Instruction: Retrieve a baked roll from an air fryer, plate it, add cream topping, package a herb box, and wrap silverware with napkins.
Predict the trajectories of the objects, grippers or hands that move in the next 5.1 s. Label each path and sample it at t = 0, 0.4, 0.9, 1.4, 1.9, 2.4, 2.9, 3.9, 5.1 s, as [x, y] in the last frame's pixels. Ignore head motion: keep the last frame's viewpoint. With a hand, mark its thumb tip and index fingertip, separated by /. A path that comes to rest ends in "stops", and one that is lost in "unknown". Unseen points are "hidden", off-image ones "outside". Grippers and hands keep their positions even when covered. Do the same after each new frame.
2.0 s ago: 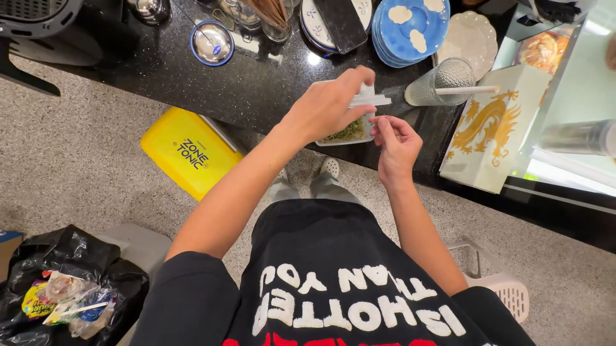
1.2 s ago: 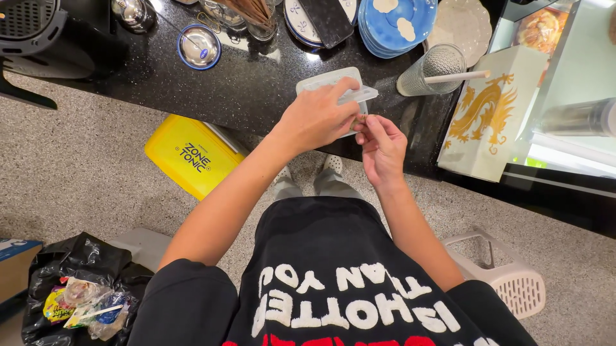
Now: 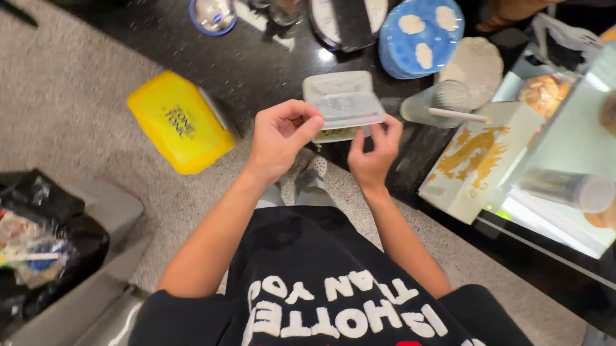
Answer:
clear plastic container lid: [348, 110] [323, 115] stops
small green herb sprig: [269, 151] [216, 161] [23, 198] outside outside outside outside outside outside
left hand: [323, 125]/[323, 122] [193, 160]/[197, 157] outside/[10, 202] outside outside outside outside outside outside
right hand: [357, 131]/[361, 117] [290, 174]/[304, 163] [24, 197]/[23, 188] outside outside outside outside outside outside

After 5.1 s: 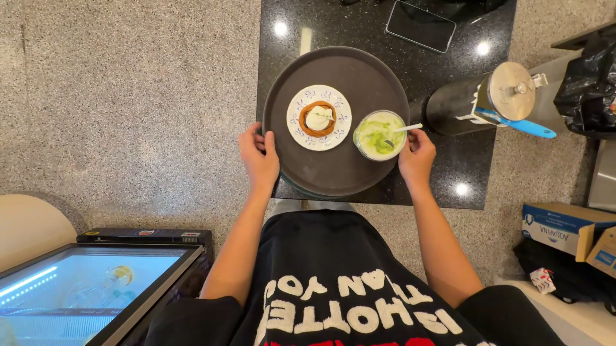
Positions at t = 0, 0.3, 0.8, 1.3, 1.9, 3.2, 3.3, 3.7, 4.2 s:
left hand: [274, 135]/[265, 128] [338, 202]/[337, 205] [492, 228]/[485, 227] [569, 153]/[567, 158] outside outside outside outside outside
right hand: [404, 135]/[407, 130] [406, 171]/[405, 166] [491, 195]/[482, 208] [596, 132]/[588, 133] outside outside outside outside outside

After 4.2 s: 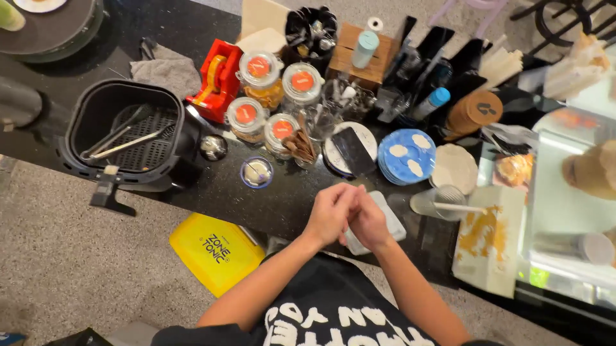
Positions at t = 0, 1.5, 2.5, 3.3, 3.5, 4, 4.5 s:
silver table knife: hidden hidden hidden [356, 107] [346, 120] [324, 142] [324, 156]
left hand: [353, 190]/[357, 206] [291, 161]/[286, 173] [338, 88]/[333, 80] [322, 57]/[327, 64] [330, 104]/[330, 97] [278, 104]/[287, 110] [270, 139]/[275, 137]
right hand: [365, 188]/[344, 221] [312, 166]/[291, 190] [373, 129]/[366, 140] [370, 135]/[357, 140] [365, 148]/[354, 157] [349, 169]/[340, 177] [336, 180]/[322, 179]

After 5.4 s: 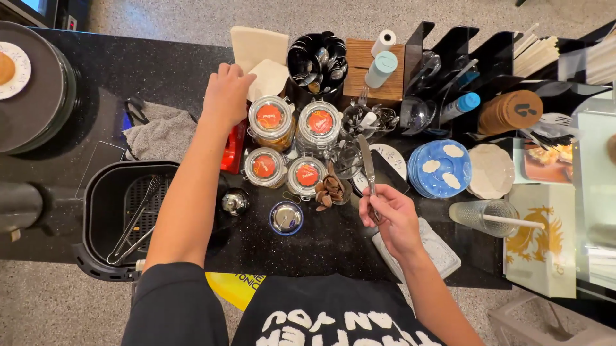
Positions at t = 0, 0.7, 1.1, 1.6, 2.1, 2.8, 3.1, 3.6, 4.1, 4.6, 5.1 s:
silver table knife: [370, 176] [353, 170] [387, 153] [373, 145] [379, 136] [379, 151] [371, 170] [379, 219] [400, 231] stops
beige paper napkin: [260, 50] [237, 50] [304, 139] [297, 163] [313, 151] [318, 187] [326, 196] [361, 240] [385, 261] [392, 262] [394, 264]
left hand: [239, 99]/[253, 77] [225, 56]/[226, 47] [275, 159]/[281, 146] [281, 144]/[288, 141] [274, 120]/[276, 130] [317, 149]/[313, 143] [317, 183]/[315, 182] [367, 224]/[367, 221] [399, 248]/[403, 231] stops
right hand: [375, 196]/[366, 192] [359, 191]/[350, 187] [378, 163]/[363, 177] [354, 165]/[357, 166] [338, 152]/[362, 159] [340, 177]/[368, 178] [385, 192]/[371, 199] [397, 228]/[391, 217] [417, 239]/[416, 217] [414, 248]/[413, 239] [416, 244]/[412, 230]

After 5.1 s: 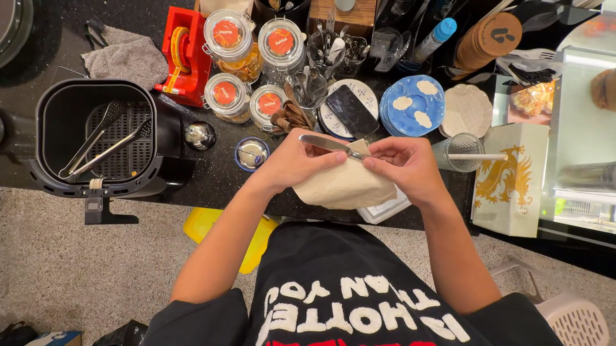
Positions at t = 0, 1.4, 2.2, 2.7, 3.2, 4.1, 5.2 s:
silver table knife: [348, 151] [392, 94] [394, 94] [395, 96] [359, 133] [343, 154] [288, 159]
beige paper napkin: [344, 181] [377, 123] [378, 119] [377, 123] [354, 172] [336, 188] [348, 171]
small white-handled fork: hidden hidden [327, 31] [334, 66] [347, 144] [333, 158] [293, 159]
left hand: [343, 157]/[350, 148] [316, 38]/[313, 29] [322, 17]/[314, 16] [295, 40]/[293, 39] [329, 135]/[333, 130] [341, 163]/[342, 150] [275, 124]/[284, 130]
right hand: [368, 162]/[366, 150] [403, 114]/[404, 108] [406, 111]/[405, 104] [407, 116]/[407, 107] [383, 154]/[381, 143] [357, 178]/[358, 159] [370, 156]/[368, 148]

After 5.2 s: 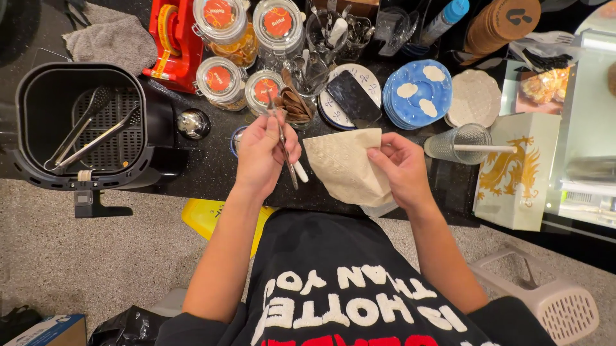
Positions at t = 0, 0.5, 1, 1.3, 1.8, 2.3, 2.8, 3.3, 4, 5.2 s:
silver table knife: [286, 154] [337, 127] [333, 125] [337, 123] [342, 129] [341, 130] [340, 131] [340, 137] [338, 139] [355, 133]
beige paper napkin: [348, 165] [355, 173] [350, 169] [355, 172] [355, 178] [353, 178] [356, 177] [345, 174] [341, 178] [338, 182]
small white-handled fork: [291, 154] [325, 130] [321, 127] [324, 127] [330, 131] [329, 125] [328, 132] [330, 137] [326, 137] [345, 138]
left hand: [272, 117]/[281, 123] [340, 155]/[328, 153] [336, 151]/[332, 144] [340, 155]/[335, 145] [347, 161]/[344, 146] [342, 152]/[353, 145] [348, 154]/[350, 152] [347, 163]/[343, 155] [334, 164]/[327, 159] [349, 153]/[357, 151]
right hand: [372, 151]/[369, 142] [370, 159]/[365, 145] [372, 159]/[368, 146] [367, 158]/[362, 146] [365, 162]/[357, 152] [377, 161]/[371, 152] [383, 156]/[373, 151] [360, 162]/[358, 153] [366, 167]/[365, 167] [342, 178]/[338, 156]

